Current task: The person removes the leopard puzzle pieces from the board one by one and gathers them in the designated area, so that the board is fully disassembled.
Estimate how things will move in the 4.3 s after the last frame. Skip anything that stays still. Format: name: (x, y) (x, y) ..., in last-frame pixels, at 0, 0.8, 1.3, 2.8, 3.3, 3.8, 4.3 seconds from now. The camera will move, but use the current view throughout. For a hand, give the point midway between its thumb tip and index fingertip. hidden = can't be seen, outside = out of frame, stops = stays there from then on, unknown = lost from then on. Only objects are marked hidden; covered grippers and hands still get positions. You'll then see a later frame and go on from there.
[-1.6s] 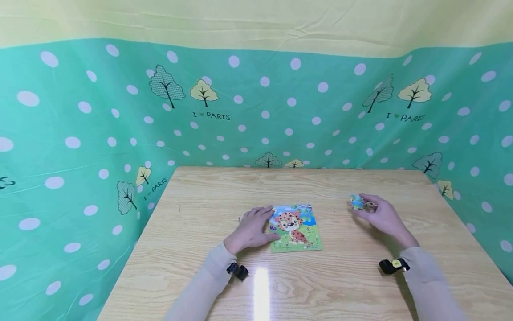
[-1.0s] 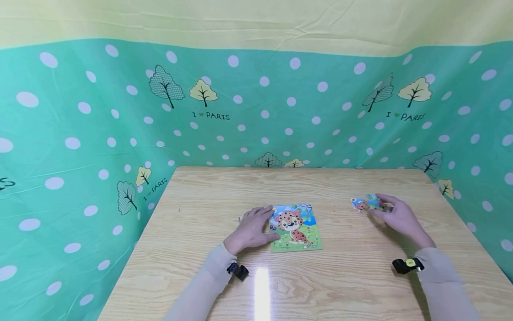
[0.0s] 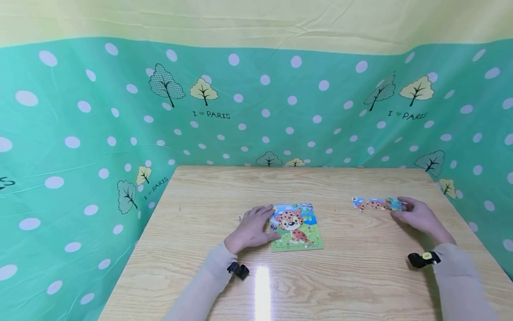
right hand: (396, 205) (398, 206) (400, 205) (362, 205) (342, 209) (322, 214) (301, 220)

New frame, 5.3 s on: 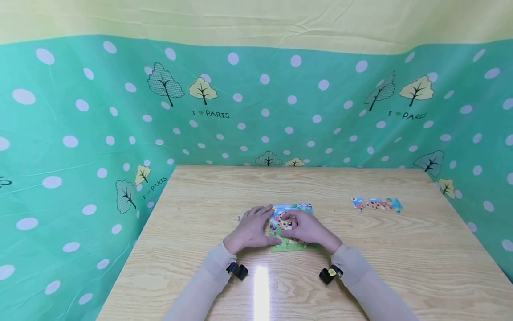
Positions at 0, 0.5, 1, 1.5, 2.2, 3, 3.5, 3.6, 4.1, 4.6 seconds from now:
edge puzzle piece with leopard cheek: (277, 225) (277, 225) (277, 225) (278, 223) (278, 223) (278, 223) (278, 222) (278, 222) (283, 218) (292, 218)
right hand: (278, 228) (278, 227) (278, 227) (282, 222) (283, 221) (282, 222) (283, 220) (282, 220) (289, 210) (295, 210)

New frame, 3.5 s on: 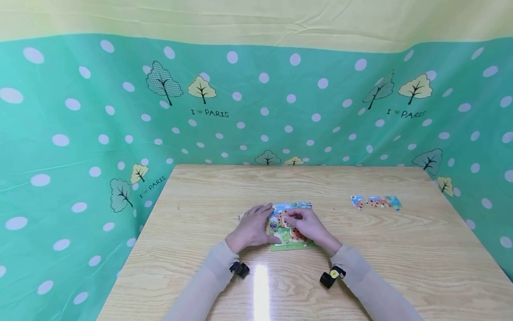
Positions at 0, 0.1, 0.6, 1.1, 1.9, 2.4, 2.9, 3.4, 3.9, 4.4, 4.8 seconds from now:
edge puzzle piece with leopard cheek: (278, 221) (278, 221) (283, 217) (291, 217) (319, 213) (329, 214) (341, 212) (354, 215) (363, 216) stops
right hand: (283, 219) (282, 219) (288, 209) (294, 209) (324, 208) (335, 209) (347, 210) (363, 211) (371, 214) (371, 214) (367, 211)

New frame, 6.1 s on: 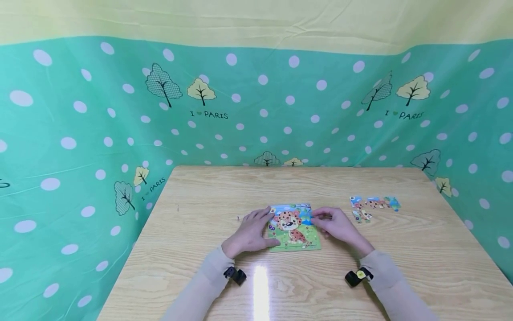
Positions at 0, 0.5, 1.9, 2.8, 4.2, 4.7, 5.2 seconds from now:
right hand: (309, 221) (301, 220) (283, 223) (285, 223) (288, 222) (292, 220) (297, 218)

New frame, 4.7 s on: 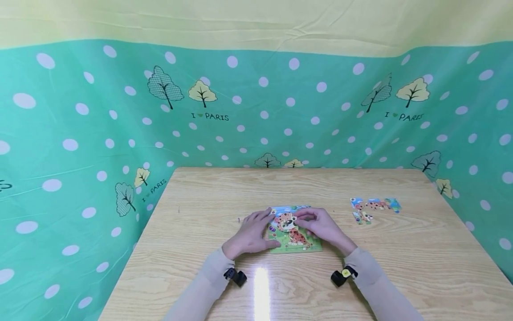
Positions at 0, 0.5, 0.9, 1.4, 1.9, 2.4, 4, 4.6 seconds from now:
leopard face puzzle piece: (290, 226) (295, 226) (301, 225) (310, 223) (320, 223) (336, 223) (383, 221) (382, 220)
right hand: (293, 221) (298, 219) (304, 219) (312, 219) (322, 219) (338, 217) (388, 216) (386, 219)

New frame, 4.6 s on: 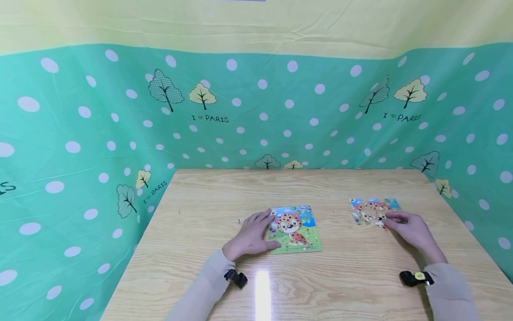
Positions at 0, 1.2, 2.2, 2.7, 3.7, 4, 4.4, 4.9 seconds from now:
right hand: (385, 219) (355, 210) (306, 224) (304, 227) stops

